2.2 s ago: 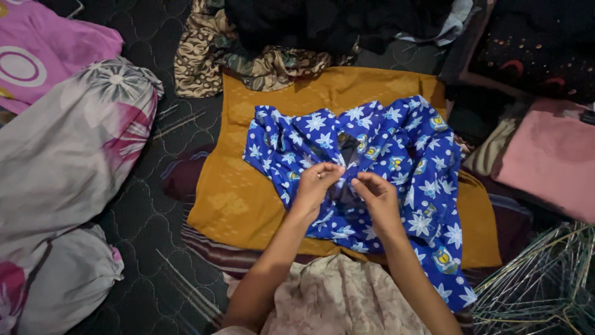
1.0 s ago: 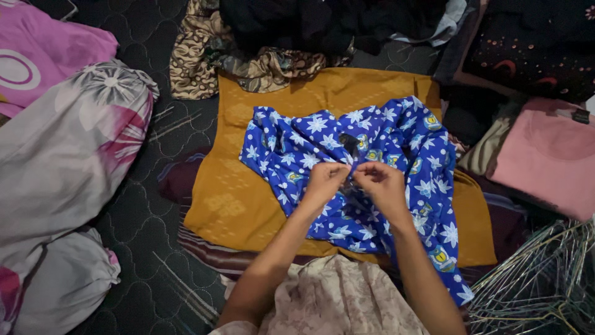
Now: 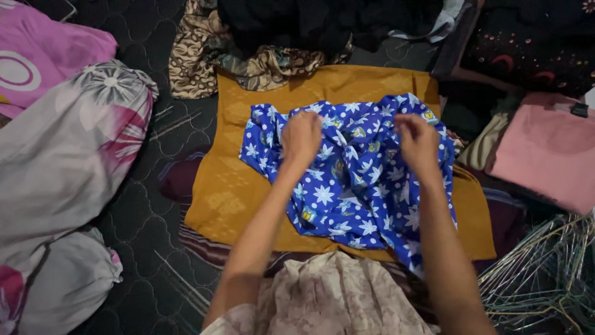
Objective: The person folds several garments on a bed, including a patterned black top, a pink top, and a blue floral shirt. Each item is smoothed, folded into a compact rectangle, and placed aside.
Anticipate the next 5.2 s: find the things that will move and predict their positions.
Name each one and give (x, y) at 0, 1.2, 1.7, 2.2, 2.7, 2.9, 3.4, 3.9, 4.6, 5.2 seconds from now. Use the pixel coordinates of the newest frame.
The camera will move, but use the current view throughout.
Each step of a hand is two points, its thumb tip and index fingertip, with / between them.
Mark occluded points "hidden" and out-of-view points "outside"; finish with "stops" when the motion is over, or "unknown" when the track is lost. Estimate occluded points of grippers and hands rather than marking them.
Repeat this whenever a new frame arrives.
blue floral shirt: (361, 172) (337, 106) (332, 107) (329, 123) (331, 124) (332, 124) (328, 132) (332, 146) (332, 150) (331, 152)
left hand: (320, 119)/(316, 119) (327, 183)/(309, 175) (295, 202)/(293, 199) (310, 148)/(307, 146) (305, 106)/(306, 106) (306, 106)/(304, 104) (322, 127)/(323, 127) (326, 144)/(328, 144) (330, 149)/(320, 134) (325, 140)/(316, 119)
right hand: (401, 124)/(396, 117) (379, 181)/(385, 168) (400, 206)/(398, 204) (353, 165)/(355, 159) (316, 108)/(321, 103) (322, 110)/(322, 106) (338, 130)/(335, 125) (341, 151)/(336, 145) (332, 154)/(337, 150) (340, 147)/(335, 140)

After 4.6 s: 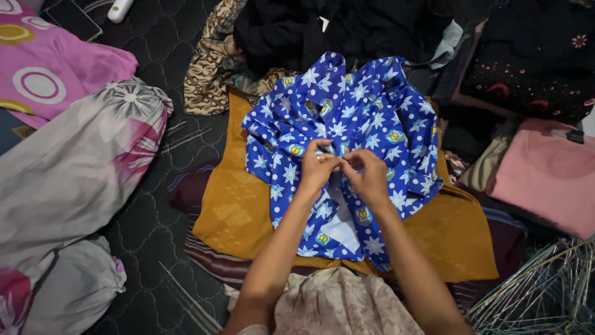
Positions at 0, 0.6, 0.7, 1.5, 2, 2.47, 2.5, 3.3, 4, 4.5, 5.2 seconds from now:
left hand: (339, 158)/(330, 142) (335, 149)/(327, 128) (330, 145)/(321, 124) (324, 182)/(329, 180) (326, 163)/(327, 162) (344, 185)/(343, 185) (344, 184)/(343, 184) (346, 180)/(331, 161) (344, 176)/(331, 154) (324, 143)/(313, 124) (314, 172)/(316, 170)
right hand: (342, 161)/(347, 158) (349, 155)/(345, 149) (351, 158)/(350, 150) (368, 173)/(367, 173) (374, 169)/(374, 168) (355, 183)/(358, 180) (353, 184)/(356, 181) (355, 182)/(353, 182) (352, 175)/(348, 174) (351, 185)/(357, 171) (331, 178)/(337, 175)

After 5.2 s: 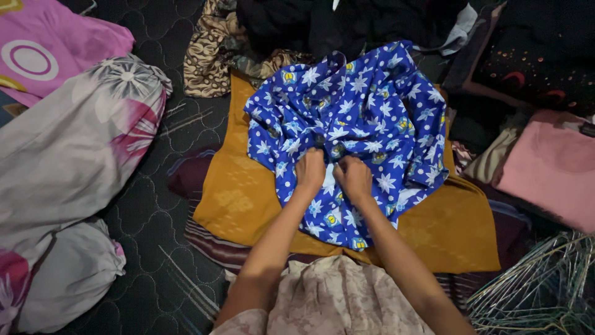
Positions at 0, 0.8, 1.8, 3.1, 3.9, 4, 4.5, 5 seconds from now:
left hand: (318, 161)/(320, 159) (345, 175)/(345, 174) (353, 175)/(352, 175) (345, 139)/(331, 123) (335, 202)/(335, 192) (331, 201)/(338, 196) (334, 232)/(336, 228) (351, 203)/(351, 205)
right hand: (336, 167)/(341, 165) (360, 179)/(360, 175) (367, 176)/(361, 176) (341, 187)/(359, 169) (371, 169)/(370, 168) (375, 169)/(374, 167) (386, 174)/(385, 170) (392, 174)/(389, 175)

